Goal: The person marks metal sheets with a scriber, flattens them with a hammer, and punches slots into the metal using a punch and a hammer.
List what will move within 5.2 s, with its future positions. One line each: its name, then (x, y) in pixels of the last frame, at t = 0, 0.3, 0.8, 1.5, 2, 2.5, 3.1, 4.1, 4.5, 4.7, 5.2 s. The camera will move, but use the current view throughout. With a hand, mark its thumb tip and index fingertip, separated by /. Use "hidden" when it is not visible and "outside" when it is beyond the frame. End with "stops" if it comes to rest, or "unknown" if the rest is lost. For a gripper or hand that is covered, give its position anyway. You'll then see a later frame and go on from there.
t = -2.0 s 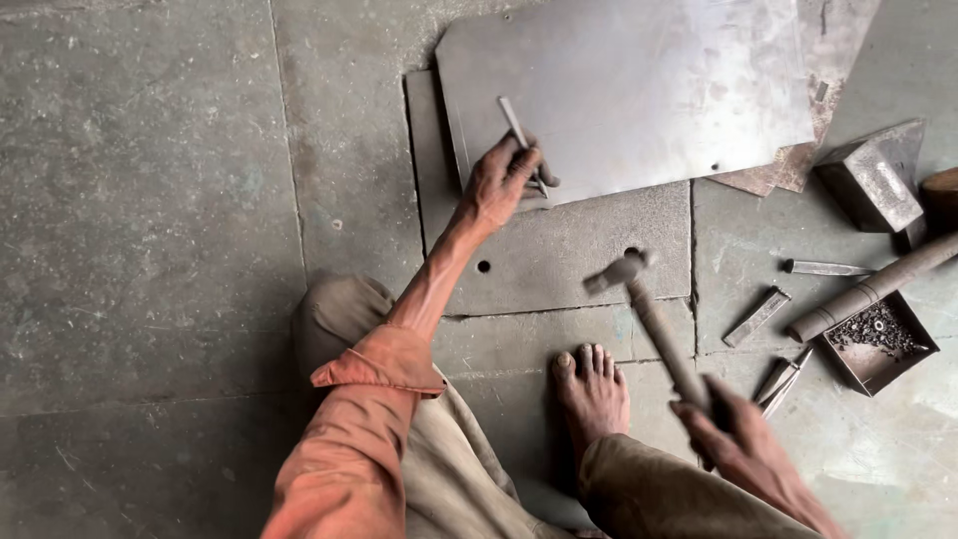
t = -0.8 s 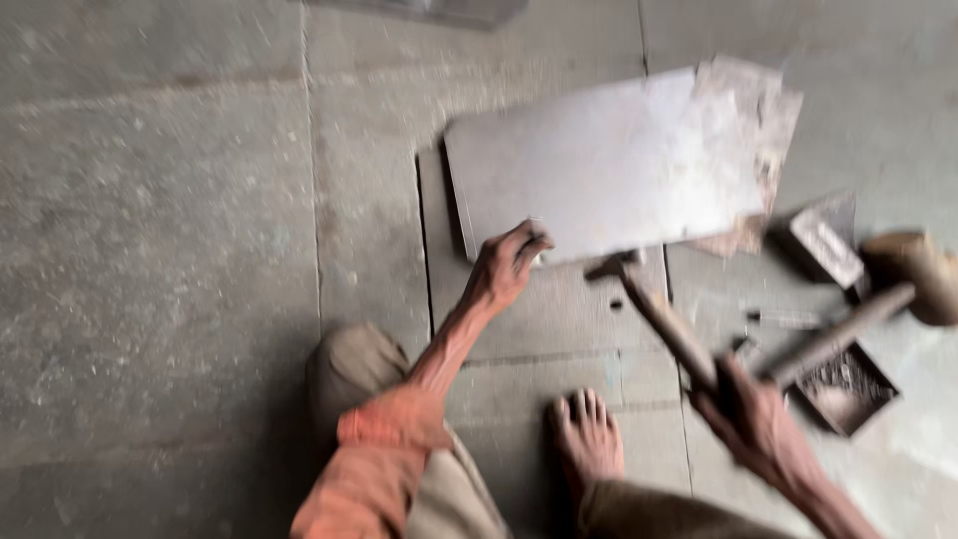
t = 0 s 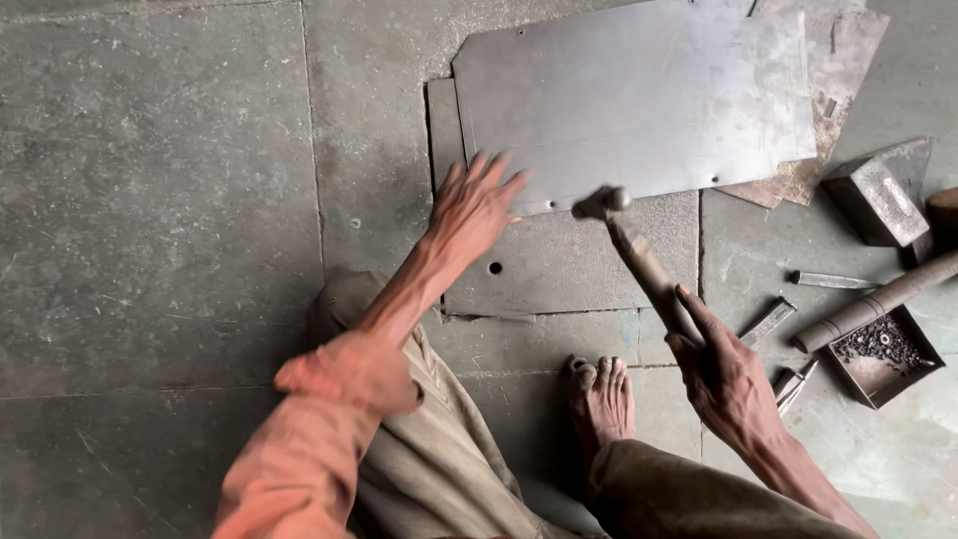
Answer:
ball-peen hammer: (647, 269) (625, 239) (647, 254) (601, 255) (643, 250) (681, 242) (694, 306) (640, 263) (647, 242) (673, 265) (748, 374)
large metal sheet with cut corners: (632, 105) (632, 105) (632, 105) (632, 105) (632, 105) (644, 104) (662, 87) (522, 115) stops
left hand: (515, 222)/(522, 177) (522, 223)/(571, 160) (524, 234)/(567, 173) (504, 167)/(475, 63) (494, 166)/(469, 70) (498, 139)/(453, 116) (504, 86)/(486, 56) (540, 232)/(599, 166) (542, 218)/(602, 153) (544, 223)/(602, 156) (509, 176)/(498, 155)
right hand: (671, 340)/(685, 294) (673, 278)/(677, 259) (649, 300)/(646, 260) (633, 301)/(624, 260) (668, 309)/(664, 273) (706, 294)/(707, 258) (700, 373)/(712, 332) (677, 328)/(673, 296) (672, 313)/(669, 276) (692, 314)/(694, 274) (769, 365)/(778, 343)

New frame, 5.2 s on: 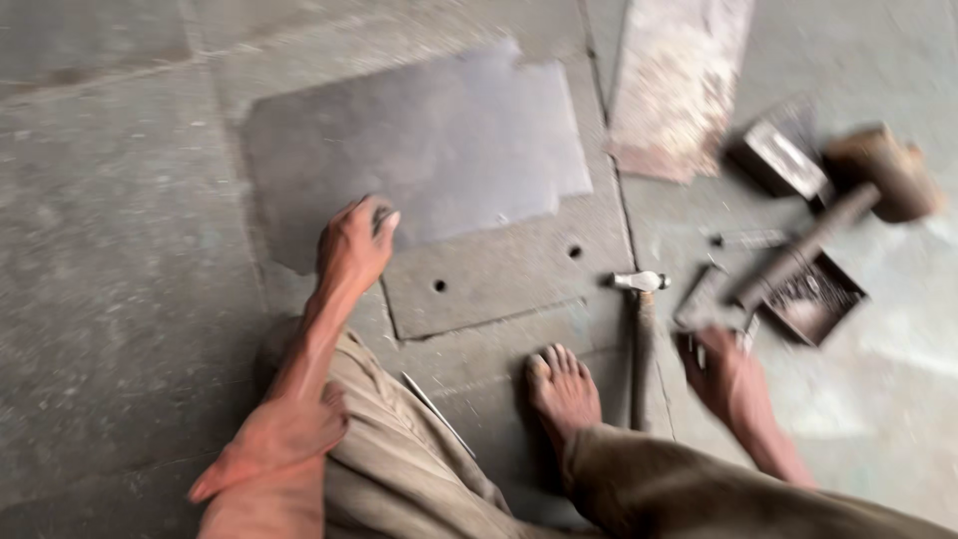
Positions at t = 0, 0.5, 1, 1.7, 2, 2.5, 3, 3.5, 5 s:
ball-peen hammer: (642, 344) (642, 344) (642, 344) (654, 243) (594, 184) (545, 237) (551, 238) (595, 238) (572, 344)
large metal sheet with cut corners: (416, 157) (416, 157) (416, 157) (416, 157) (416, 157) (512, 149) (540, 132) (540, 132) (551, 154)
pointed flat steel chisel: (751, 240) (751, 240) (544, 239) (493, 147) (414, 152) (333, 204) (410, 179) (464, 202) (451, 334)
small metal ring die: (382, 217) (518, 291) (571, 255) hidden hidden hidden hidden hidden hidden
left hand: (411, 222)/(398, 207) (524, 298)/(522, 288) (560, 233)/(552, 240) (502, 148)/(502, 153) (431, 160)/(426, 168) (343, 204)/(348, 219) (410, 171)/(423, 177) (471, 207)/(464, 189) (393, 199)/(389, 175)
right hand: (682, 343)/(685, 322) (734, 280)/(730, 252) (645, 324)/(664, 301) (646, 284)/(671, 266) (610, 224)/(626, 212) (550, 268)/(563, 252) (562, 267)/(577, 253) (587, 259)/(587, 231) (733, 158)/(736, 148)

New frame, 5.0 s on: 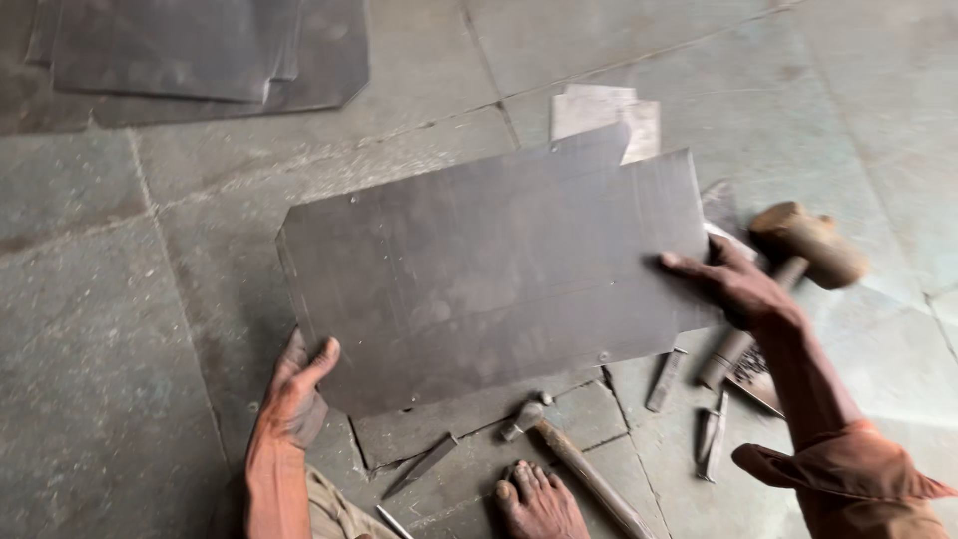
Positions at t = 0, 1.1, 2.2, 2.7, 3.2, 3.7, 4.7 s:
ball-peen hammer: (576, 464) (576, 464) (576, 464) (576, 464) (576, 464) (576, 464) (457, 242)
large metal sheet with cut corners: (494, 273) outside hidden hidden hidden hidden hidden
thin steel punch rod: (394, 523) hidden (455, 416) (434, 264) (438, 261) (496, 277) (631, 416)
stack of notched grey metal sheets: hidden hidden (93, 24) (93, 24) outside (291, 243) (309, 300)
left hand: (335, 346)/(333, 315) outside/(439, 531) (435, 375)/(429, 380) (233, 103)/(242, 109) (118, 42)/(128, 56) (299, 318)/(305, 317) (423, 342)/(383, 248)
right hand: (673, 256)/(677, 237) outside (458, 402)/(450, 387) (451, 286)/(451, 275) (458, 286)/(454, 272) (510, 296)/(509, 279) (497, 271)/(483, 248)

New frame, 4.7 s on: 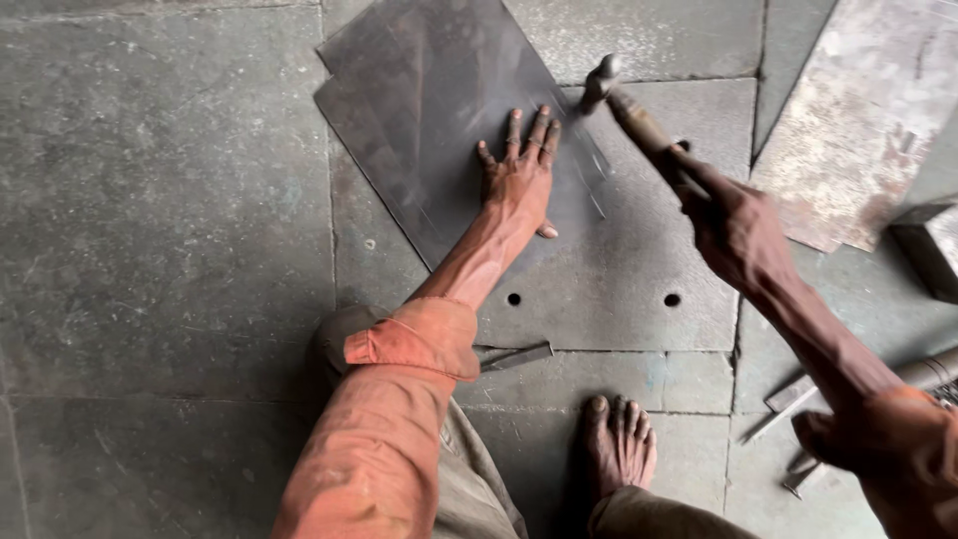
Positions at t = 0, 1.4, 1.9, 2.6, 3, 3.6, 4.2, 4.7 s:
ball-peen hammer: (651, 142) (653, 213) (671, 258) (558, 286) (594, 319) (730, 391) (779, 238) (787, 180)
stack of notched grey metal sheets: (457, 127) (457, 127) (457, 127) (457, 127) (535, 170) (523, 81) (594, 96) (603, 142)
right hand: (687, 198)/(680, 162) (695, 273)/(682, 252) (700, 310)/(695, 279) (618, 335)/(594, 305) (655, 392)/(640, 372) (723, 430)/(729, 396) (807, 317)/(821, 269) (802, 248)/(811, 205)

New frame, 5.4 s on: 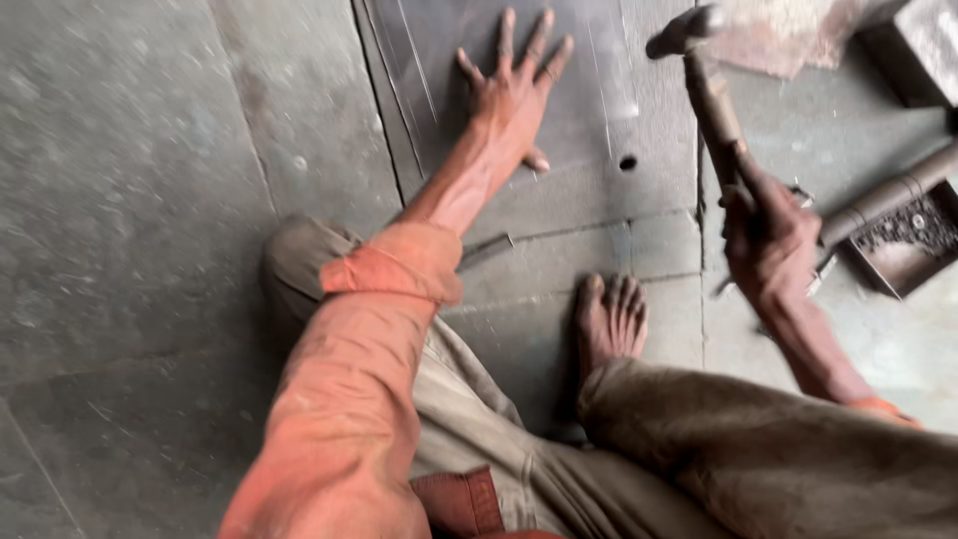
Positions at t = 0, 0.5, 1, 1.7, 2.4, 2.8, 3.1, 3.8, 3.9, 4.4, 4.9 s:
ball-peen hammer: (716, 112) (709, 149) (684, 183) (666, 187) (665, 154) (658, 155) (655, 125) (647, 72) (652, 48) (632, 3) (687, 77)
stack of notched grey metal sheets: (501, 60) (501, 60) (501, 60) (501, 60) (501, 60) (501, 60) (501, 60) (501, 60) (501, 60) (501, 60) (490, 34)
left hand: (536, 179)/(569, 44) (539, 177)/(573, 40) (545, 175)/(582, 31) (543, 178)/(544, 46) (540, 180)/(539, 40) (542, 190)/(543, 50) (543, 190)/(543, 51) (545, 196)/(543, 57) (543, 197)/(544, 58) (533, 222)/(543, 85) (588, 67)/outside
right hand: (725, 200)/(720, 173) (720, 232)/(722, 201) (701, 255)/(703, 221) (688, 264)/(685, 233) (687, 225)/(682, 188) (688, 212)/(682, 178) (691, 197)/(686, 162) (687, 131)/(677, 106) (686, 119)/(677, 100) (673, 54)/(665, 22) (718, 167)/(719, 116)

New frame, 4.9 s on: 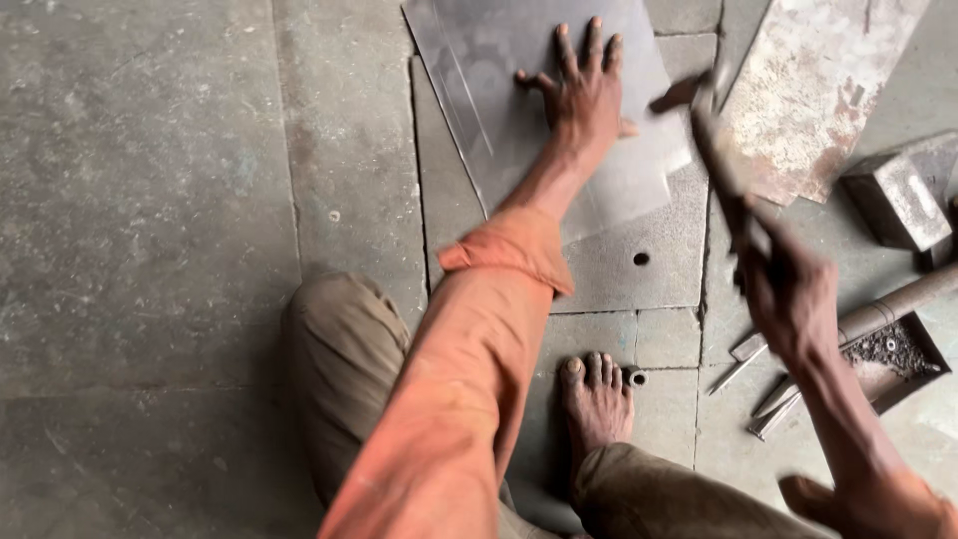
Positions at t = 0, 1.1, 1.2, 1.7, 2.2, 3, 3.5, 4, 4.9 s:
ball-peen hammer: (721, 165) (652, 281) (651, 271) (578, 242) (585, 212) (606, 246) (600, 210) (603, 221) (565, 162)
stack of notched grey metal sheets: (546, 97) (580, 143) (574, 128) (574, 128) (574, 128) (588, 117) (593, 129) stops
left hand: (619, 136)/(607, 34) (517, 156)/(498, 57) (510, 153)/(493, 50) (479, 115)/(500, 91) (476, 119)/(503, 92) (458, 124)/(486, 100) (462, 118)/(488, 96) (465, 113)/(485, 90) (529, 267)/(546, 222)
right hand: (742, 247)/(746, 203) (681, 330)/(677, 303) (681, 331)/(678, 300) (626, 290)/(606, 265) (626, 261)/(613, 233) (646, 308)/(637, 276) (645, 268)/(638, 237) (652, 268)/(629, 241) (613, 216)/(604, 196)

